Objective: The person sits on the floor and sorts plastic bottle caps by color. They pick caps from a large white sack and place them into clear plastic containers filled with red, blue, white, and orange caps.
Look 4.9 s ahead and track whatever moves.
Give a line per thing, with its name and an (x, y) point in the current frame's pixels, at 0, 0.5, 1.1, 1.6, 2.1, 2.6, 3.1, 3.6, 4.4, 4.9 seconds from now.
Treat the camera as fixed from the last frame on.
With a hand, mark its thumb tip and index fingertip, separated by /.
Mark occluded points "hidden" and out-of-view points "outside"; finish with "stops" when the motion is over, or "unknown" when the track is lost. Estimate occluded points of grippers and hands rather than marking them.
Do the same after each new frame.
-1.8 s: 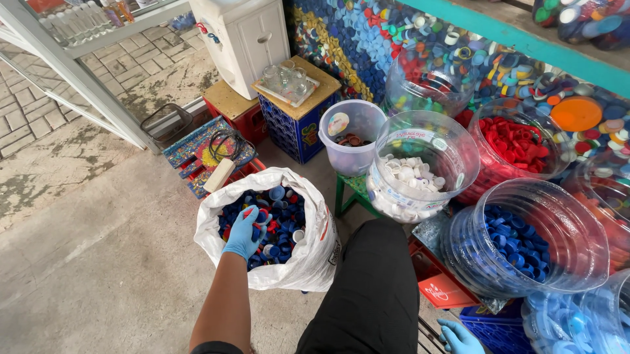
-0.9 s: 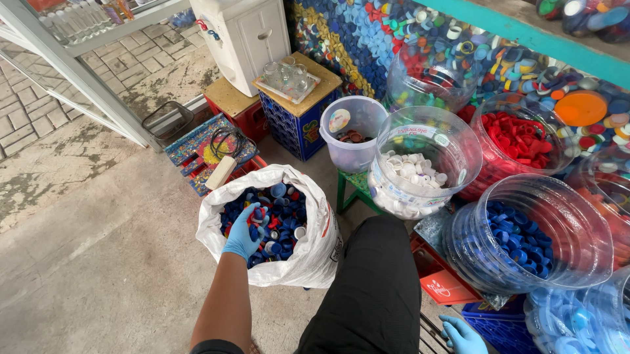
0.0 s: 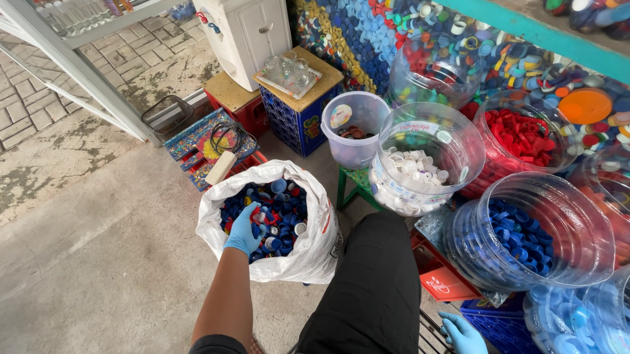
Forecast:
handful of mixed bottle caps: (258, 218) (258, 218) (257, 217) (255, 215) (255, 208) (256, 195) (261, 222) (263, 220) (263, 228) (330, 210)
left hand: (256, 202)/(258, 204) (256, 201)/(258, 204) (256, 200)/(256, 203) (251, 200)/(253, 205) (250, 196)/(254, 201) (264, 187)/(262, 200) (264, 203)/(270, 213) (258, 198)/(272, 207) (271, 228)/(263, 235) (335, 201)/(337, 203)

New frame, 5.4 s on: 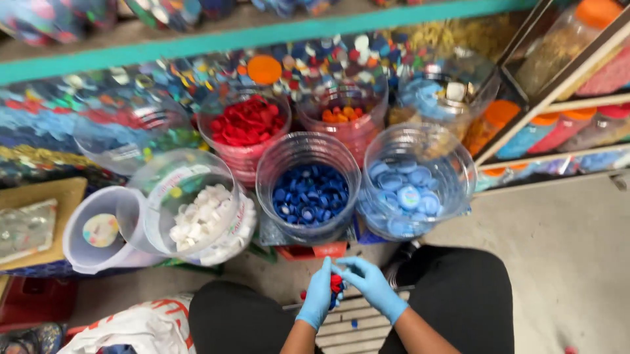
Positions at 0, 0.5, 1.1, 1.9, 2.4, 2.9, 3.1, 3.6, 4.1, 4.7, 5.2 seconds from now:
handful of mixed bottle caps: (336, 289) (339, 291) (335, 287) (338, 271) (334, 279) (332, 275) (337, 279) (337, 279) (343, 277) (337, 268) (340, 275)
red bottle cap: (336, 281) (339, 290) (321, 196) (231, 39) hidden hidden hidden hidden hidden hidden hidden
red bottle cap: hidden hidden hidden hidden hidden (331, 273) (335, 278) (337, 273) (293, 201) hidden hidden
left hand: (328, 258)/(341, 277) (337, 267)/(341, 288) (328, 256)/(335, 280) (337, 255)/(341, 267) (338, 258)/(338, 262) (341, 274)/(340, 252) (338, 284)/(335, 251) (338, 285)/(331, 249) (343, 262)/(344, 268) (339, 262)/(342, 258) (333, 248)/(346, 263)
right hand: (341, 275)/(336, 266) (336, 295)/(339, 288) (310, 201)/(316, 197) (228, 50)/(224, 31) (250, 96)/(237, 82) (331, 266)/(323, 260) (335, 285)/(330, 274) (342, 274)/(337, 269) (298, 194)/(289, 201) (272, 86)/(272, 47) (305, 217)/(292, 209)

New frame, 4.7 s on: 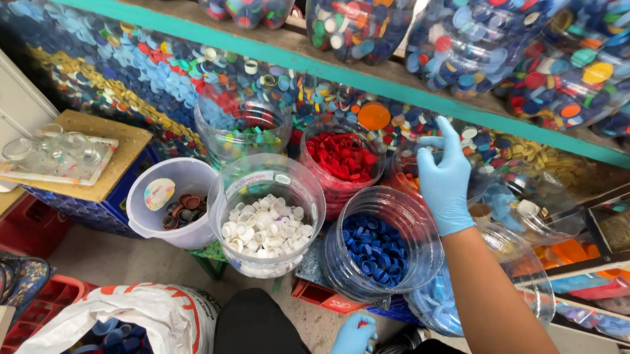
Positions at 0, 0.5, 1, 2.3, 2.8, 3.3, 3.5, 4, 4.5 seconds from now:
handful of mixed bottle caps: (367, 334) (369, 344) outside hidden hidden hidden (383, 343) (379, 344) outside
red bottle cap: (362, 324) (372, 334) hidden (311, 199) (286, 175) (342, 135) hidden hidden hidden
dark blue bottle cap: hidden hidden hidden hidden hidden hidden hidden (387, 345) (469, 292)
left hand: (371, 329)/(375, 326) (372, 312)/(379, 334) (374, 318)/(385, 353) unknown
right hand: (425, 151)/(439, 119) (410, 284)/(396, 270) (372, 348)/(375, 343) (310, 206)/(302, 198) (290, 172)/(286, 166) (349, 122)/(369, 97) (403, 142)/(401, 121) (379, 351)/(381, 333) (453, 294)/(472, 276)

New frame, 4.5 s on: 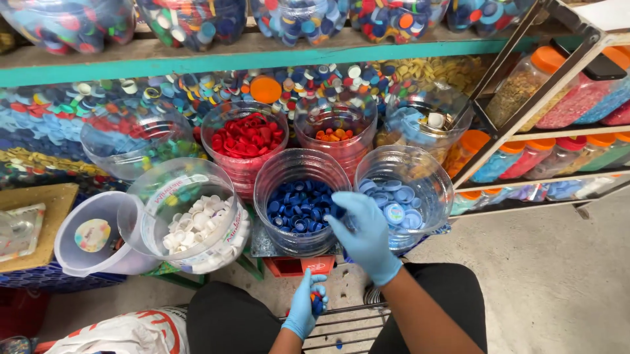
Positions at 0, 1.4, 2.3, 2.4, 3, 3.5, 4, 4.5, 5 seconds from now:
handful of mixed bottle caps: (316, 303) (318, 288) hidden hidden hidden hidden hidden hidden hidden
blue bottle cap with white liner: hidden (329, 281) (201, 189) (205, 185) (302, 260) (336, 272) (333, 279) (333, 286) (337, 290)
orange bottle cap: (314, 296) (314, 279) (319, 276) (319, 275) (317, 288) hidden hidden hidden hidden
left hand: (307, 268)/(325, 278) (320, 281)/(323, 277) (323, 285)/(327, 269) (323, 283)/(325, 267) (316, 263)/(320, 266) (332, 277)/(333, 271) (337, 283)/(334, 282) (335, 292)/(331, 281) (337, 294)/(336, 281)
right hand: (327, 218)/(333, 197) (319, 287)/(318, 276) (194, 198)/(193, 194) (204, 183)/(195, 184) (304, 258)/(297, 245) (340, 269)/(333, 262) (337, 276)/(328, 270) (334, 284)/(328, 281) (339, 287)/(335, 282)

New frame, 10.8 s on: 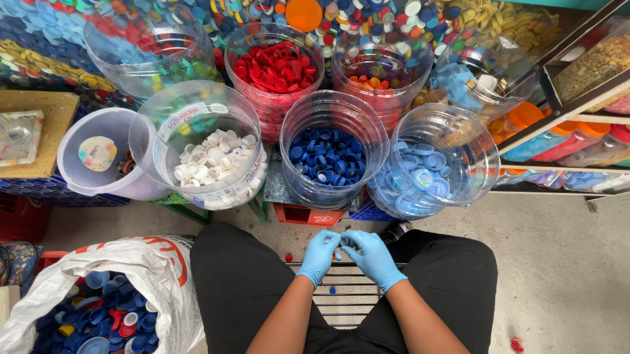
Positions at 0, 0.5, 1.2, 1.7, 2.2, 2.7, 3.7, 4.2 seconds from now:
blue bottle cap with white liner: (345, 241) (346, 246) (344, 248) (346, 241) (351, 240) (322, 179) (332, 138) (332, 138)
orange bottle cap: (335, 257) hidden hidden hidden (332, 249) (332, 249) (338, 235) (344, 239)
left hand: (338, 235)/(339, 239) (344, 246)/(343, 244) (339, 247)/(343, 244) (337, 234)/(340, 238) (336, 231)/(343, 237) (334, 248)/(337, 237) (335, 234)/(337, 223) (340, 236)/(343, 226)
right hand: (342, 247)/(341, 239) (345, 256)/(347, 245) (341, 255)/(347, 251) (343, 248)/(344, 234) (342, 245)/(354, 239) (305, 183)/(312, 185) (348, 243)/(345, 222) (337, 246)/(338, 228)

